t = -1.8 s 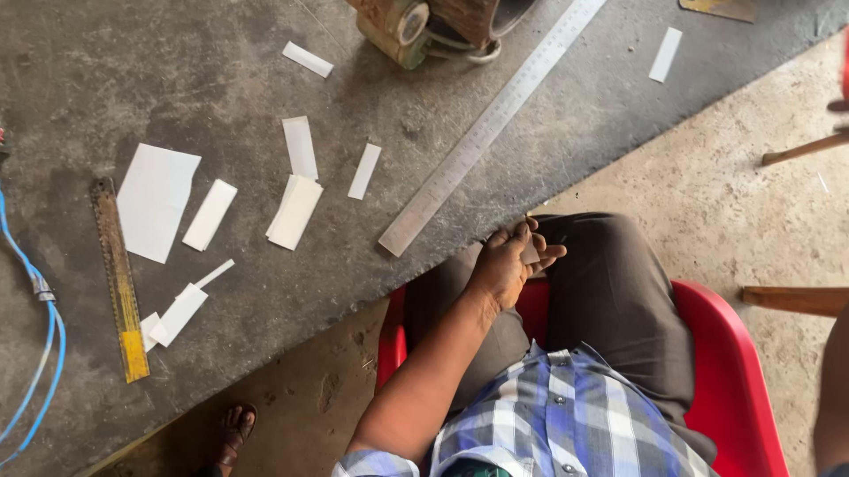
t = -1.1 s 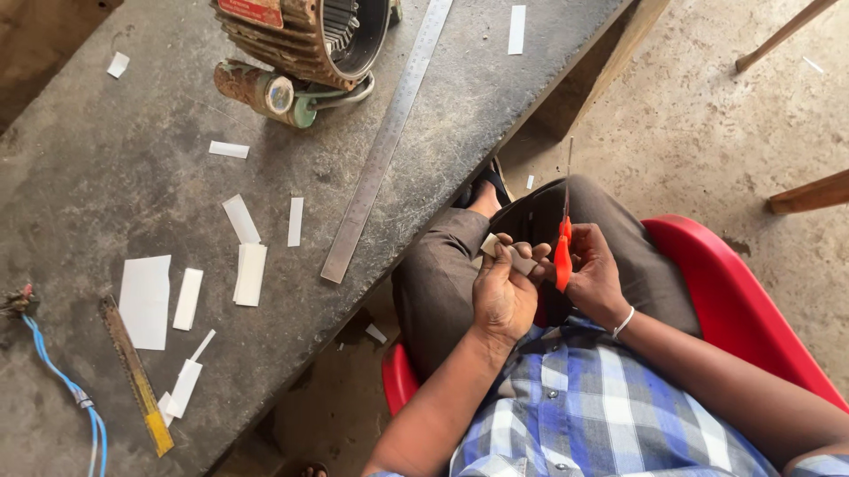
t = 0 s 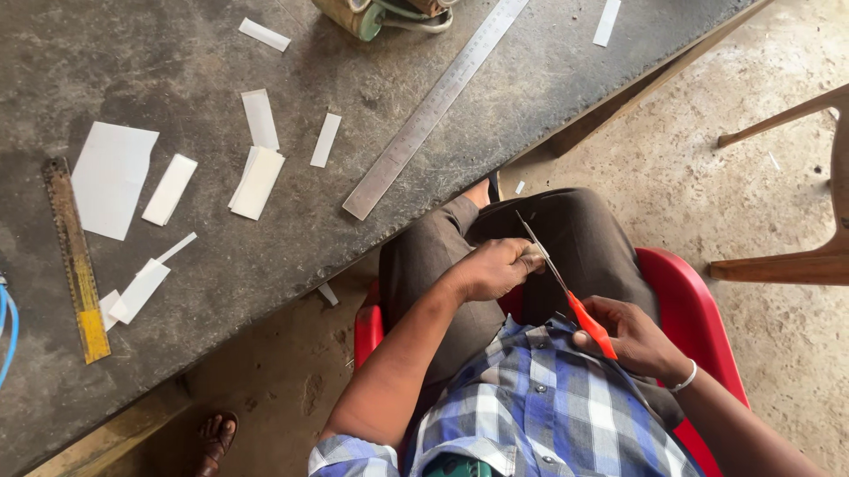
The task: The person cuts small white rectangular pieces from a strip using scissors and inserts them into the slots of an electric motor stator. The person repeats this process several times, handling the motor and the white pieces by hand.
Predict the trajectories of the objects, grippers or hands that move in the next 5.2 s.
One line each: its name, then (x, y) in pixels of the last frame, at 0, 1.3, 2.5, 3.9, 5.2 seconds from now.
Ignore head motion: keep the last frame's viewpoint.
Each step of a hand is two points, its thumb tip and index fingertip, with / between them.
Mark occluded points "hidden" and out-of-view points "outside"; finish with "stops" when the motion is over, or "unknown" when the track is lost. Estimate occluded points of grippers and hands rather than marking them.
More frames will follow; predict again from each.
orange-handled scissors: (570, 295) (578, 297) outside hidden hidden
white insulation paper piece: (535, 257) (541, 255) (533, 238) (533, 263) (527, 290)
left hand: (542, 258)/(541, 264) (549, 260)/(546, 271) (538, 240)/(539, 240) (494, 227)/(495, 218) (529, 274)/(528, 263)
right hand: (573, 340)/(568, 320) (578, 341)/(575, 325) (730, 28)/(743, 24) (537, 251)/(530, 243) (529, 273)/(529, 265)

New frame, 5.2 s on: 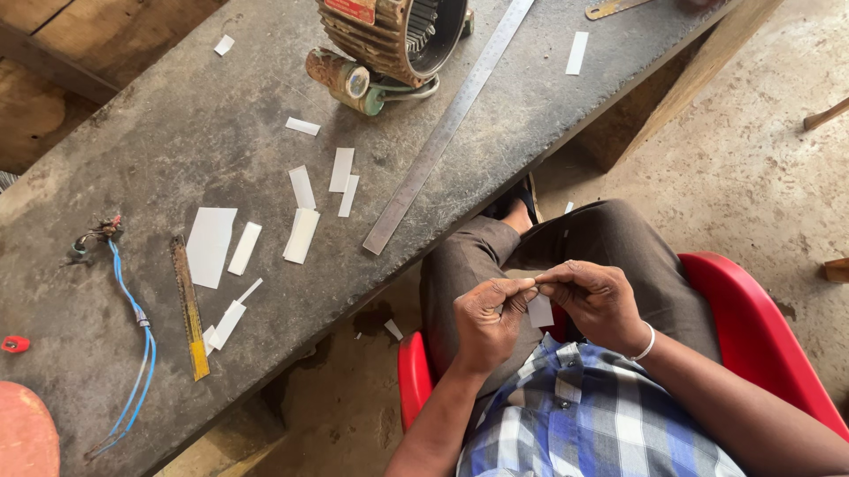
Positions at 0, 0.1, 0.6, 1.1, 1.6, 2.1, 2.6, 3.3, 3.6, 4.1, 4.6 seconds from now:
white insulation paper piece: (539, 306) (538, 308) (539, 297) (538, 301) (541, 303) (525, 291) (550, 293) (550, 302) stops
left hand: (534, 290)/(532, 280) (534, 290)/(530, 282) (534, 291)/(531, 284) (531, 290)/(532, 285) (539, 295)/(539, 295) (519, 280)/(517, 279) (534, 285)/(535, 272) (535, 285)/(538, 275) (537, 285)/(539, 275) (538, 287)/(537, 278) (540, 295)/(538, 283)

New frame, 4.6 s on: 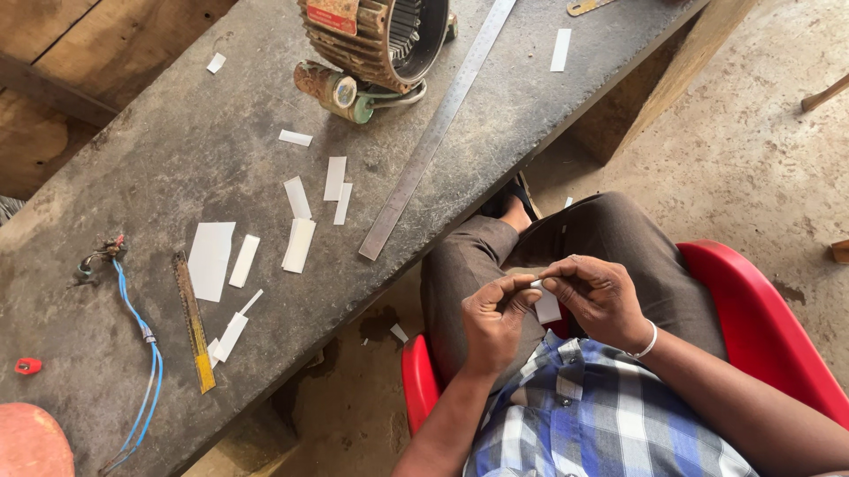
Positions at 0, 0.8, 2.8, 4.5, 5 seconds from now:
left hand: (537, 292)/(534, 280) (542, 296)/(540, 296) (502, 264)/(502, 257) unknown

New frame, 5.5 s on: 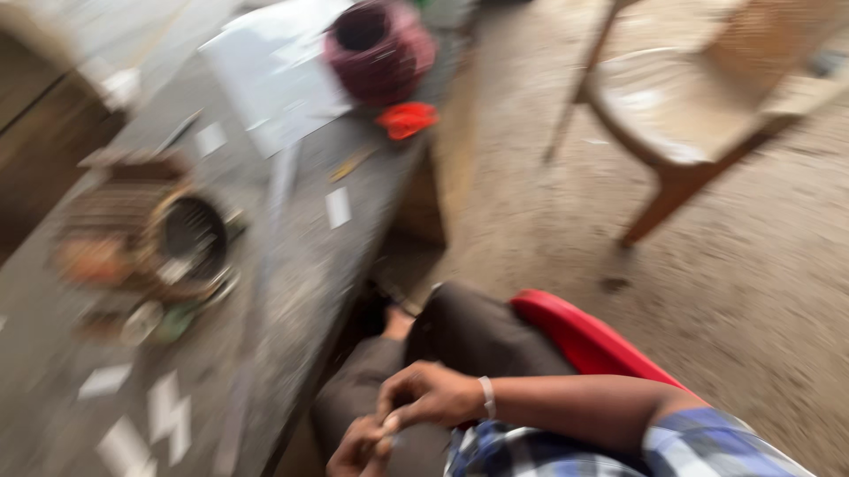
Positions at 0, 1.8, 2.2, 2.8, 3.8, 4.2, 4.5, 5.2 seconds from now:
long steel ruler: (264, 289) (264, 289) (264, 289) (264, 289) (231, 261) (234, 266) (236, 256) (259, 252)
right hand: (390, 430)/(384, 425) (363, 401)/(346, 390) (361, 436)/(353, 431) (296, 416)/(276, 404) (196, 471)/outside (185, 467)/outside (179, 470)/outside (228, 466)/outside

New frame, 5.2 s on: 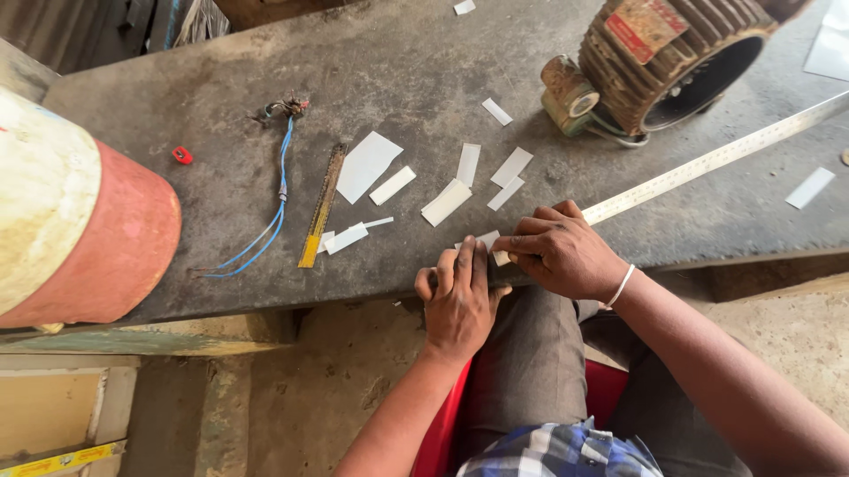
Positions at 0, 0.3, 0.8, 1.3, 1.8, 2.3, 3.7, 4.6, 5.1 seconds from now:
long steel ruler: (710, 162) (724, 165) (710, 170) (700, 160) (688, 155) (775, 150) (711, 180) stops
white insulation paper piece: (483, 244) (485, 245) (490, 248) (487, 249) (495, 247) (518, 250) (647, 338) hidden hidden
left hand: (507, 288)/(477, 246) (532, 297)/(515, 272) (513, 290)/(500, 255) (490, 283)/(510, 248) (500, 282)/(497, 255) (482, 297)/(495, 278) (614, 326)/(620, 313) (629, 348)/(635, 325) (629, 354)/(633, 331)
right hand: (516, 262)/(496, 248) (528, 243)/(510, 228) (529, 237)/(514, 229) (508, 243)/(495, 232) (505, 238)/(487, 225) (532, 259)/(518, 228) (634, 340)/(643, 321) (686, 99)/(695, 91) (690, 98)/(686, 94)

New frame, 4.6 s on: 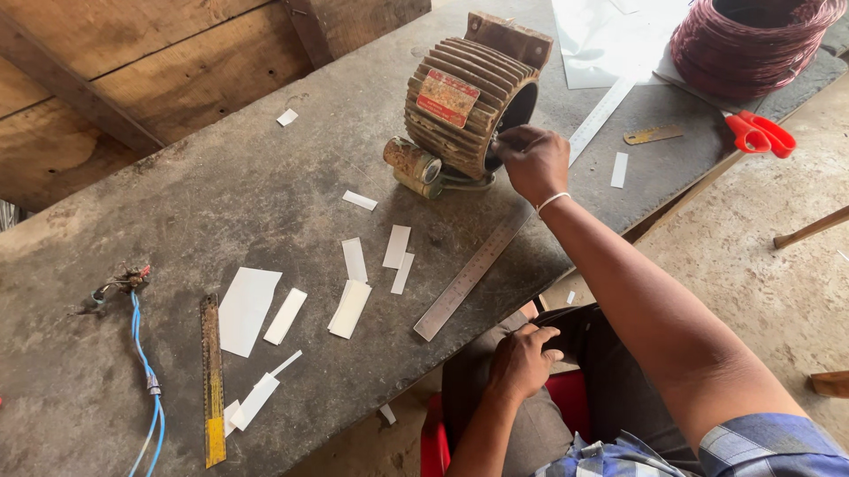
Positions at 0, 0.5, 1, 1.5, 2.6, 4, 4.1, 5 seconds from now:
white insulation paper piece: hidden hidden (499, 142) (498, 144) (538, 152) (535, 374) (559, 373) (543, 389)
white insulation paper piece: (397, 246) (397, 246) (397, 246) (397, 246) (397, 246) (494, 362) (511, 357) (513, 368)
left hand: (560, 353)/(554, 330) (563, 357)/(555, 335) (559, 360)/(552, 336) (558, 366)/(550, 340) (570, 364)/(570, 356) (516, 391)/(511, 390) (533, 386)/(527, 384) (525, 368)/(536, 355)
right hand: (493, 140)/(496, 131) (496, 139)/(491, 136) (500, 143)/(503, 151) (499, 143)/(500, 131) (525, 136)/(521, 125) (553, 395)/(550, 384) (572, 399)/(570, 385) (553, 399)/(548, 384)

